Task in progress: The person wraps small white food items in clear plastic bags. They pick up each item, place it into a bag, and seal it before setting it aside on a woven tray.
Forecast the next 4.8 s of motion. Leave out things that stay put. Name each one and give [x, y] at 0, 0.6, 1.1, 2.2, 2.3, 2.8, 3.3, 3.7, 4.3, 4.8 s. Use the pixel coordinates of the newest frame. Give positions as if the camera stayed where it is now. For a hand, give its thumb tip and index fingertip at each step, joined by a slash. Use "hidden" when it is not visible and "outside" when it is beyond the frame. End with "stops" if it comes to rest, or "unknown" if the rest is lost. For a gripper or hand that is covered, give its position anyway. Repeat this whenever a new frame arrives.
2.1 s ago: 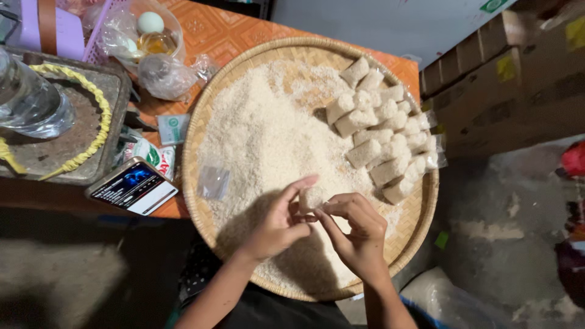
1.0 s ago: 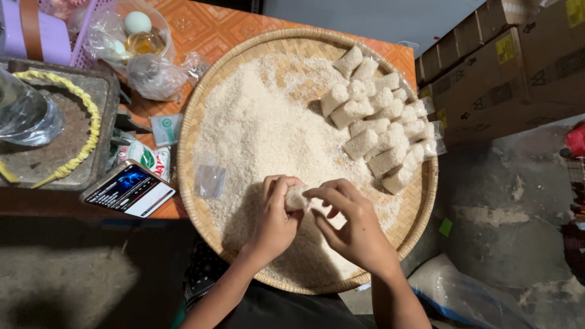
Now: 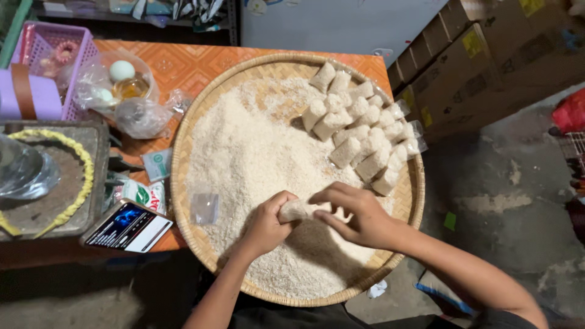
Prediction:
small clear plastic bag of rice: [294, 211] [281, 204] [277, 201] [284, 201] [284, 201] [277, 204] stops
left hand: [301, 219]/[298, 207] [301, 208]/[291, 200] [295, 204]/[285, 197] [302, 209]/[294, 197] [302, 210]/[293, 198] [293, 210]/[286, 195] [294, 212]/[287, 206] [296, 211]/[289, 199] [292, 213]/[286, 197] [296, 213]/[290, 196]
right hand: [314, 214]/[310, 204] [312, 182]/[306, 174] [325, 178]/[324, 200] [313, 130]/[316, 159] [312, 130]/[316, 160] [300, 206]/[296, 211] [296, 205]/[290, 200] [295, 205]/[290, 200] [325, 135]/[333, 161] [306, 127]/[311, 158]

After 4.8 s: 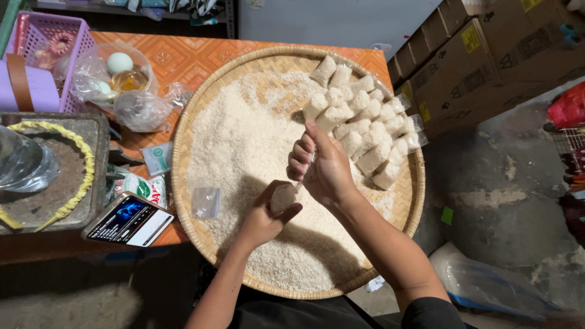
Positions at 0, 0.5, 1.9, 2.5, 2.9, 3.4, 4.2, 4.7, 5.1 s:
small clear plastic bag of rice: [282, 197] [282, 199] [283, 196] [283, 196] [279, 195] [278, 194] [302, 125] [295, 115] [297, 111]
left hand: [301, 209]/[294, 192] [301, 209]/[293, 195] [298, 204]/[287, 188] [297, 198]/[287, 191] [288, 202]/[283, 188] [287, 208]/[278, 181] [286, 198]/[283, 188] [288, 207]/[283, 215] [283, 210]/[284, 209]
right hand: [311, 121]/[317, 153] [315, 122]/[319, 155] [322, 138]/[320, 167] [308, 144]/[305, 172] [295, 195]/[285, 195] [283, 203]/[282, 195] [317, 117]/[313, 121] [303, 111]/[304, 99] [203, 189]/[190, 166]

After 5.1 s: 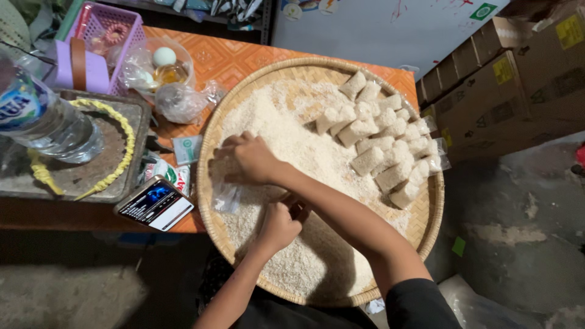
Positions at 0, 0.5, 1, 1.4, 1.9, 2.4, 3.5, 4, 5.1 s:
small clear plastic bag of rice: hidden [282, 165] [325, 180] [321, 188] [314, 181] [314, 186] [326, 194] [322, 191] [315, 186]
left hand: [301, 212]/[302, 212] [307, 210]/[309, 203] [317, 198]/[316, 190] [315, 184]/[315, 182] [316, 187]/[312, 186] [309, 189]/[313, 182] [326, 198]/[328, 191] [322, 197]/[325, 191] [312, 192]/[314, 182]
right hand: [227, 183]/[218, 159] [283, 156]/[285, 154] [333, 183]/[339, 184] [323, 196]/[331, 184] [324, 194]/[323, 190] [331, 197]/[323, 192] [375, 138]/[366, 162] [367, 141]/[358, 165] [334, 177]/[324, 181]

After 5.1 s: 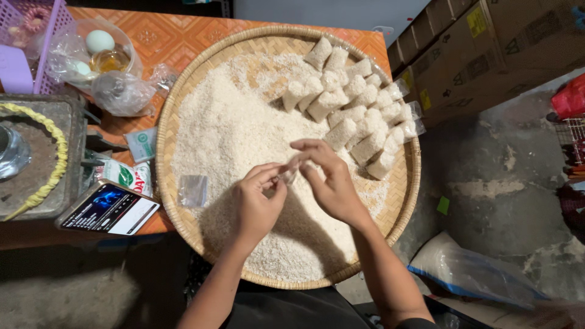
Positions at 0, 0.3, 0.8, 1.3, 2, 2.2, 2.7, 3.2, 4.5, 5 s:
small clear plastic bag of rice: [286, 175] [285, 183] [284, 184] [283, 183] [291, 181] [290, 179] [291, 180] [289, 181] [302, 174] [310, 175]
left hand: [283, 181]/[285, 170] [278, 185]/[283, 182] [273, 185]/[279, 176] [281, 186]/[287, 173] [288, 196]/[290, 187] [286, 194]/[289, 183] [293, 189]/[293, 178] [286, 192]/[288, 176] [281, 182]/[278, 163] [286, 181]/[290, 180]
right hand: [303, 165]/[293, 169] [292, 189]/[295, 183] [303, 167]/[293, 160] [312, 177]/[310, 199] [325, 116]/[323, 146] [323, 116]/[322, 147] [322, 124]/[316, 156] [298, 161]/[288, 168] [315, 175]/[313, 171] [329, 179]/[328, 176]

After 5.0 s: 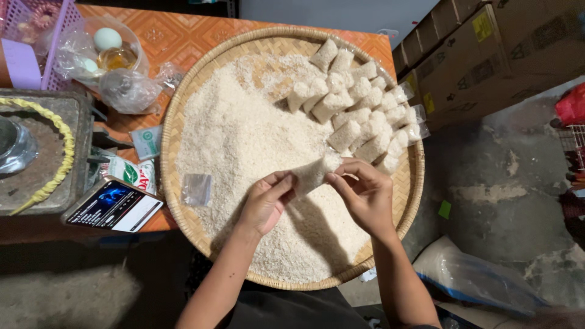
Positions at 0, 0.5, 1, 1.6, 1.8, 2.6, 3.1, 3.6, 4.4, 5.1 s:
small clear plastic bag of rice: [313, 174] [308, 173] [314, 173] [357, 161] stops
stack of empty clear plastic bags: [197, 189] [197, 189] [197, 189] [197, 189] [197, 189] [203, 194] [205, 185] [253, 193] [197, 187] [207, 197]
small clear plastic bag: hidden hidden hidden hidden hidden hidden hidden hidden [302, 180] [284, 196]
left hand: [289, 181]/[292, 179] [274, 165]/[296, 164] [284, 170]/[289, 153] [247, 209]/[253, 213] [213, 203]/[210, 193] [218, 205]/[208, 207] [200, 194]/[197, 194] [248, 201]/[241, 204] [209, 201]/[203, 175] [272, 199]/[273, 199]
right hand: [331, 178]/[331, 175] [324, 173]/[323, 171] [332, 169]/[330, 170] [371, 161]/[373, 155] [371, 163]/[370, 156] [305, 200]/[301, 202] [293, 191]/[289, 193] [266, 200]/[267, 176] [312, 176]/[313, 173] [296, 203]/[303, 194]

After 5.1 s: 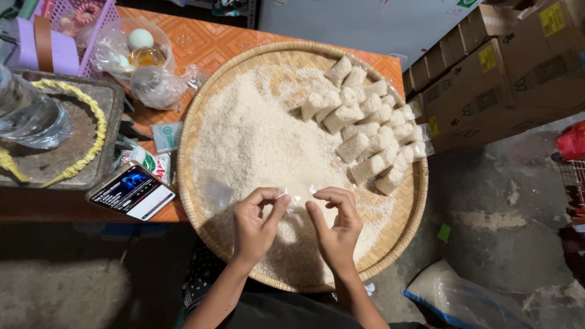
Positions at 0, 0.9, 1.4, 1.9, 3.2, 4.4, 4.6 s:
small clear plastic bag: [298, 197] [295, 213] [289, 198] [308, 200] [307, 195] [295, 192] [290, 198]
left hand: [286, 199]/[287, 199] [286, 210]/[290, 210] [278, 195]/[284, 185] [297, 201]/[305, 190] [302, 203]/[304, 192] [288, 196]/[293, 180] [289, 196]/[297, 181]
right hand: [309, 205]/[317, 196] [306, 210]/[308, 209] [308, 202]/[303, 200] [354, 160]/[351, 186] [340, 151]/[329, 179] [305, 201]/[303, 199] [323, 186]/[316, 207]

